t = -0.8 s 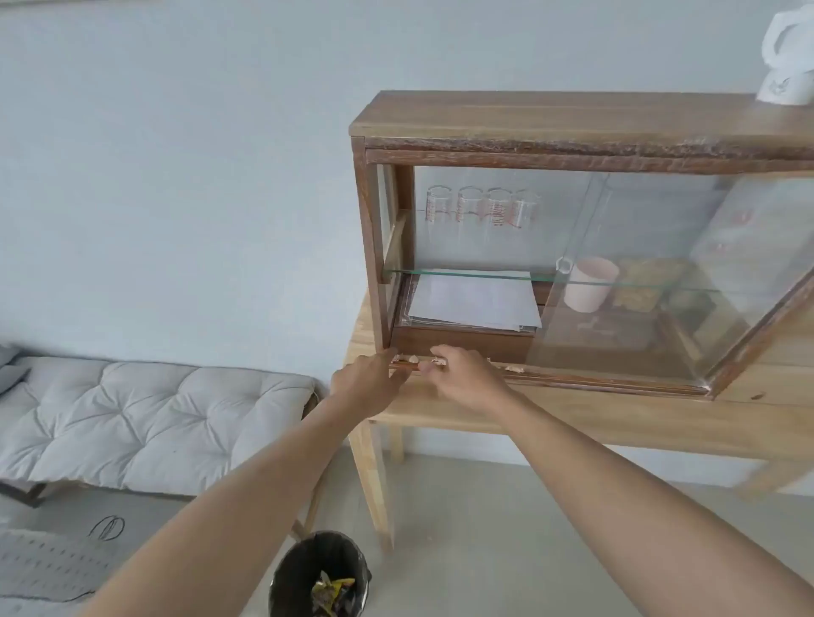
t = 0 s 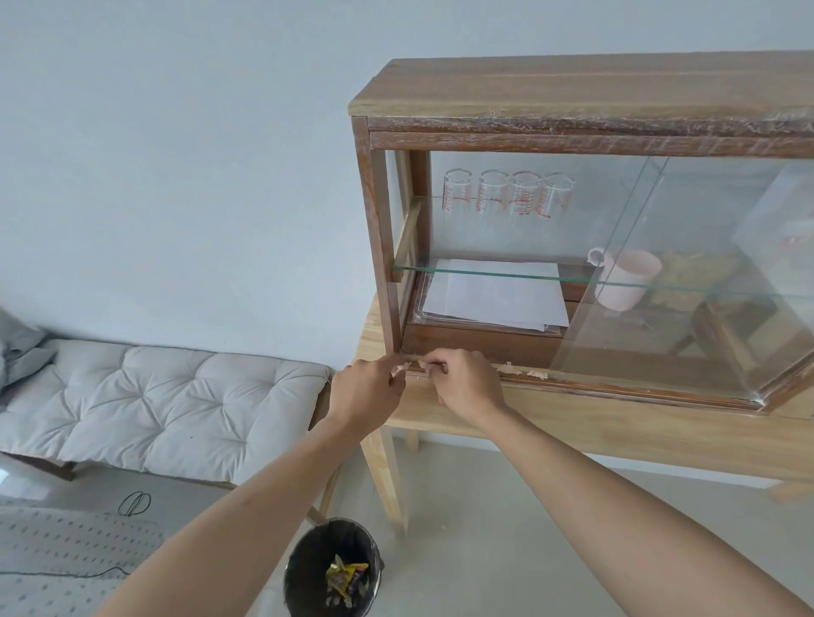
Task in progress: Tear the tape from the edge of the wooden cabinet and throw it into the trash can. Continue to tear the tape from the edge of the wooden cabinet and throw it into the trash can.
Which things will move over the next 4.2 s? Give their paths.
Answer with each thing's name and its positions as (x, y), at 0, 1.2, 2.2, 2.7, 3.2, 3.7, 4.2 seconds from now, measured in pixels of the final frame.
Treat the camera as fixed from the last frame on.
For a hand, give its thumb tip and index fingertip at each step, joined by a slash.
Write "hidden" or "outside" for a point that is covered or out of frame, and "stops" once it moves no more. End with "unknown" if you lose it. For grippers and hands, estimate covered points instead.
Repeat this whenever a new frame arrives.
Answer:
small beige tape scrap: (426, 366) (301, 568) hidden hidden hidden hidden hidden
small beige tape scrap: hidden (450, 366) (450, 366) (460, 367) (453, 363) (386, 401) (283, 533)
small beige tape scrap: (506, 368) (506, 368) (506, 368) (490, 369) (508, 363) (457, 382) (349, 522)
left hand: (399, 370)/(405, 359) (251, 566)/(259, 575) (431, 368)/(438, 357) (450, 360)/(457, 363) (444, 362)/(444, 366) (387, 400)/(387, 404) (282, 530)/(277, 541)
right hand: (428, 361)/(420, 364) (313, 557)/(318, 548) (489, 380)/(486, 374) (488, 374)/(483, 371) (508, 364)/(506, 367) (445, 396)/(450, 405) (323, 528)/(331, 536)

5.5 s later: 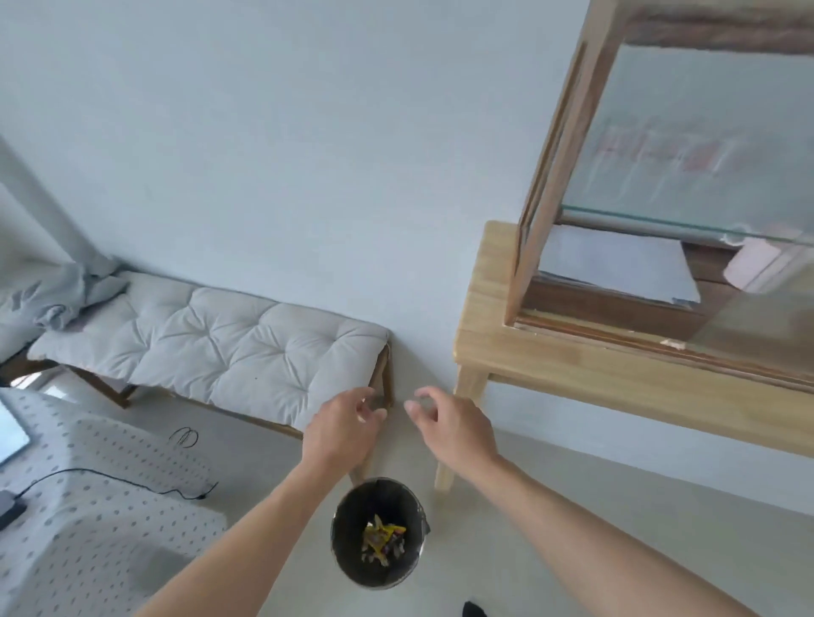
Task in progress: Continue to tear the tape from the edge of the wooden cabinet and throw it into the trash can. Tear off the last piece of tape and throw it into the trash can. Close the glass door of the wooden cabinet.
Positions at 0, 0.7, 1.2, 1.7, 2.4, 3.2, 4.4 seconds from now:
small beige tape scrap: (674, 343) (674, 343) (671, 341) (594, 357) (397, 503) hidden hidden
sliding glass cabinet door: (778, 242) (778, 242) (778, 242) (778, 242) (778, 242) (778, 242) outside
left hand: (383, 407)/(375, 392) (569, 349)/(557, 332) (547, 352)/(542, 334) (506, 371)/(502, 332) (324, 483)/(323, 466) (390, 378)/(388, 357) (562, 295)/(555, 241)
right hand: (409, 399)/(415, 393) (699, 344)/(690, 327) (704, 354)/(691, 354) (611, 360)/(609, 363) (401, 496)/(405, 504) (451, 388)/(468, 419) outside

